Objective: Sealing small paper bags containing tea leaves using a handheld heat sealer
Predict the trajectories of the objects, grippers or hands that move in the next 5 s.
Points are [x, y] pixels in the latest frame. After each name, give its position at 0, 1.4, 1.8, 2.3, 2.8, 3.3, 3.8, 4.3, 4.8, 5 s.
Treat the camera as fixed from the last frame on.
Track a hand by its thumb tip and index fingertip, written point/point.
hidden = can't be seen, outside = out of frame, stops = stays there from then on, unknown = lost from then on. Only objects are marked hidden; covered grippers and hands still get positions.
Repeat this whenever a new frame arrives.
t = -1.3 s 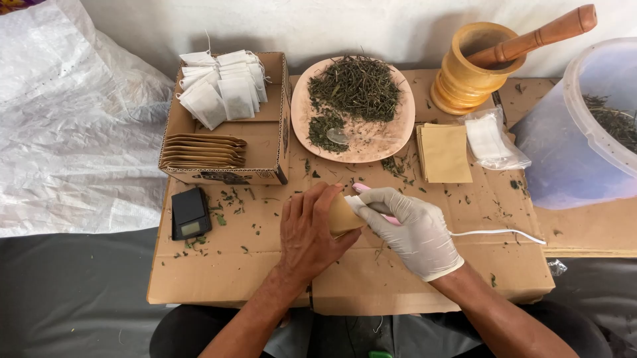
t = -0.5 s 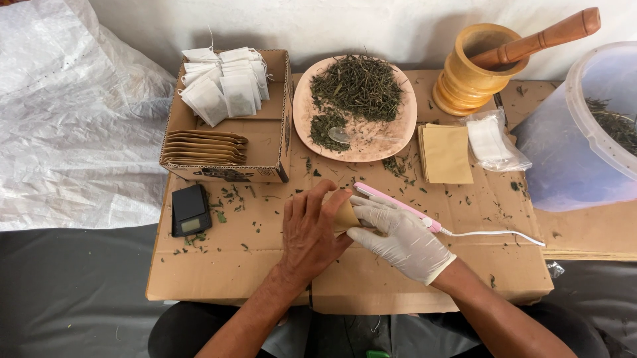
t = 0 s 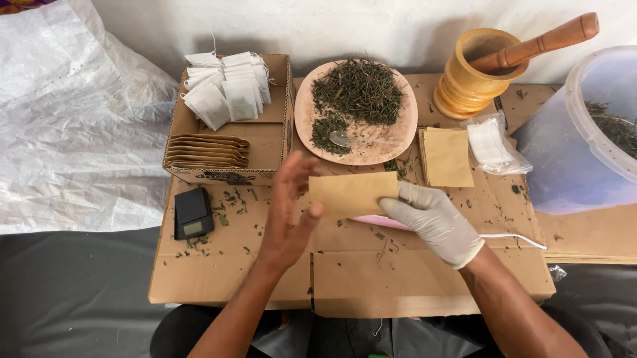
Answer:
brown paper pouch: [353, 195] [345, 198] [349, 199] [355, 238] [353, 237] [350, 245] [350, 251] [349, 247] [348, 251] [352, 226]
left hand: [318, 206]/[301, 152] [336, 207]/[346, 206] [338, 208]/[343, 200] [350, 231]/[349, 224] [339, 217]/[342, 222] [336, 214]/[340, 209] [330, 214]/[338, 204] [329, 222]/[340, 213] [330, 218]/[337, 209] [349, 229]/[348, 200]
right hand: [375, 203]/[364, 185] [373, 209]/[371, 190] [347, 219]/[354, 199] [354, 243]/[357, 230] [357, 218]/[362, 221] [353, 216]/[350, 201] [360, 215]/[352, 204] [372, 230]/[367, 194] [356, 218]/[353, 203] [367, 206]/[365, 192]

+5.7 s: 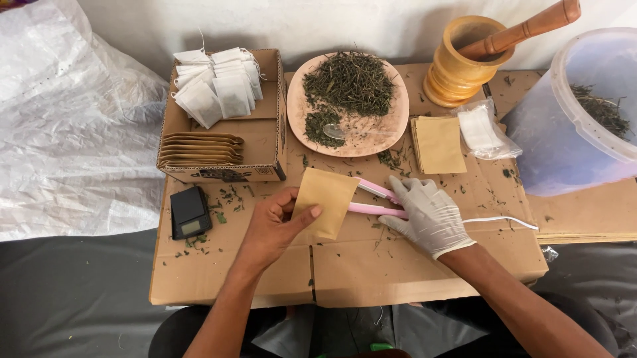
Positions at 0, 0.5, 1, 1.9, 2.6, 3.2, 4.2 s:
brown paper pouch: [323, 203] [315, 191] [339, 204] [348, 212] stops
pink handheld heat sealer: [391, 204] [412, 176] [396, 184] [399, 178] [395, 175] [382, 184] [381, 188]
left hand: [322, 209]/[321, 198] [317, 196]/[313, 186] [335, 207]/[338, 199] [342, 212]/[340, 204] [344, 213]/[342, 198] [342, 212]/[339, 185] [343, 210]/[342, 187]
right hand: [383, 221]/[391, 180] [402, 200]/[406, 163] [380, 218]/[373, 162] [371, 208]/[369, 175] [371, 208]/[368, 179] [365, 215]/[361, 189] [363, 216]/[360, 191]

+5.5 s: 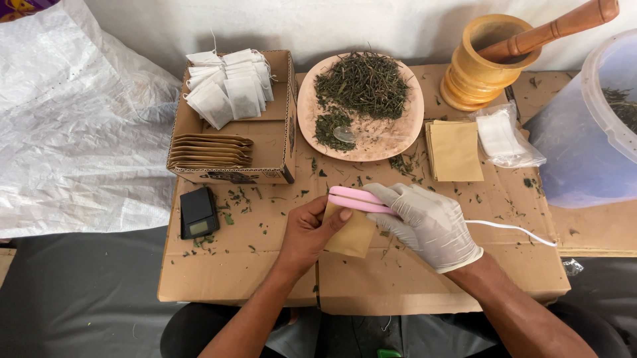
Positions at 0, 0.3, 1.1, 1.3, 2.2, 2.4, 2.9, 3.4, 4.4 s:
left hand: [348, 213]/[347, 197] [350, 212]/[352, 205] [347, 212]/[349, 208] [349, 212]/[351, 212] [348, 211]/[350, 212] [347, 211]/[349, 213] [346, 211]/[349, 211] [354, 213]/[353, 209] [362, 218]/[359, 221]

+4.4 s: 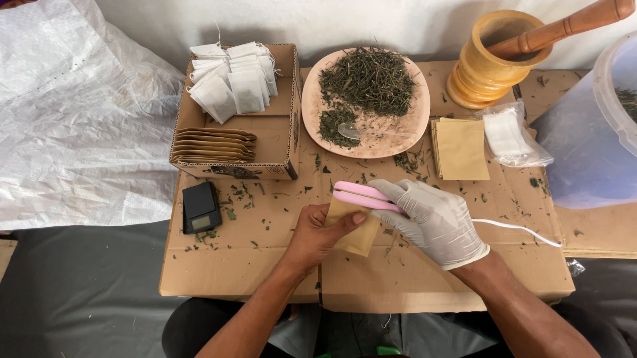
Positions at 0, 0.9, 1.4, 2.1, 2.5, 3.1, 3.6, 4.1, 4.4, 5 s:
left hand: [366, 215]/[363, 218] [367, 216]/[364, 221] [366, 214]/[363, 222] [354, 210]/[354, 227] [357, 209]/[355, 229] [355, 211]/[354, 228] [356, 211]/[356, 226] [360, 210]/[361, 224] [361, 209]/[362, 223] [372, 215]/[366, 219]

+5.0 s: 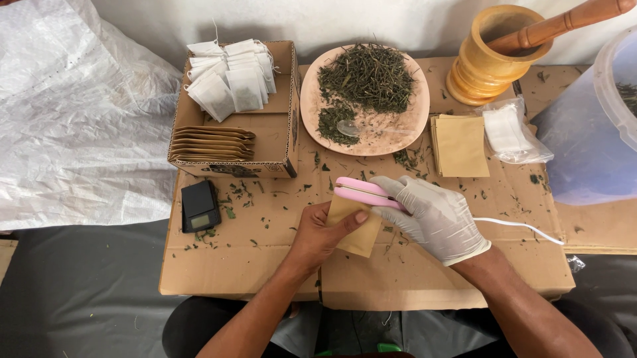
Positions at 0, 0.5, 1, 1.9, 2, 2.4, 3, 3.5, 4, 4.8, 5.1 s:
brown paper pouch: [354, 225] [355, 225] [355, 225] [357, 223] [358, 224] [356, 223] [343, 207] [317, 184] [324, 181] [340, 185] [357, 176]
pink handheld heat sealer: [382, 197] [383, 198] [383, 197] [388, 204] [390, 206] [387, 202] [415, 175] [400, 209] [401, 216] stops
left hand: [372, 213]/[366, 217] [369, 213]/[366, 216] [369, 212]/[366, 215] [367, 215]/[367, 215] [368, 217]/[368, 216] [366, 217]/[366, 217] [343, 202]/[346, 204] [299, 174]/[319, 178] [294, 180]/[324, 176] [309, 180]/[343, 190] [294, 186]/[265, 139]
right hand: [379, 206]/[380, 183] [379, 208]/[379, 183] [380, 205]/[379, 181] [375, 216]/[373, 190] [377, 218]/[372, 192] [377, 217]/[377, 188] [411, 197]/[404, 150] [393, 229]/[390, 195] [386, 205]/[388, 183] [375, 192]/[375, 191] [392, 183]/[396, 178]

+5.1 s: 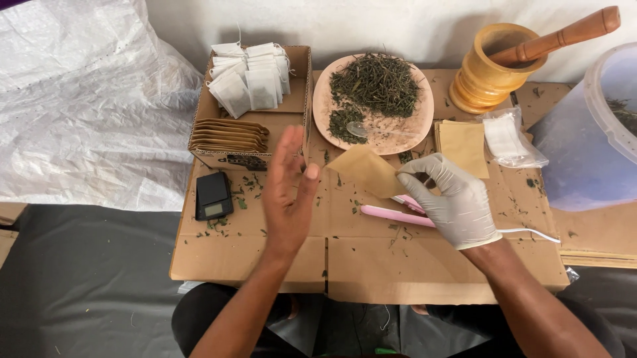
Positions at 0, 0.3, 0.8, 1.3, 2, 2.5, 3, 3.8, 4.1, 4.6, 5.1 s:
brown paper pouch: [366, 171] [380, 185] [370, 181] [250, 81] [251, 112] [249, 116] [246, 120] stops
white tea bag: [262, 88] [262, 88] [262, 88] [262, 88] [262, 88] [262, 88] [262, 88] [264, 94] [268, 97] [277, 76] [388, 170]
left hand: [314, 170]/[288, 127] [369, 189]/[375, 169] [358, 184]/[357, 189] [236, 69]/[239, 71] [230, 103]/[239, 104] [234, 110]/[235, 112] [231, 103]/[245, 94] [274, 91]/[246, 84] [253, 91]/[245, 83] [269, 76]/[266, 78] [383, 182]/[372, 182]
right hand: [400, 177]/[404, 172] [396, 176]/[395, 180] [371, 186]/[380, 180] [463, 177]/[460, 158] [483, 183]/[475, 170] [484, 182]/[475, 169] [479, 183]/[471, 172] [468, 190]/[460, 179] [467, 188]/[459, 178] [469, 187]/[462, 178] [401, 198]/[402, 150]

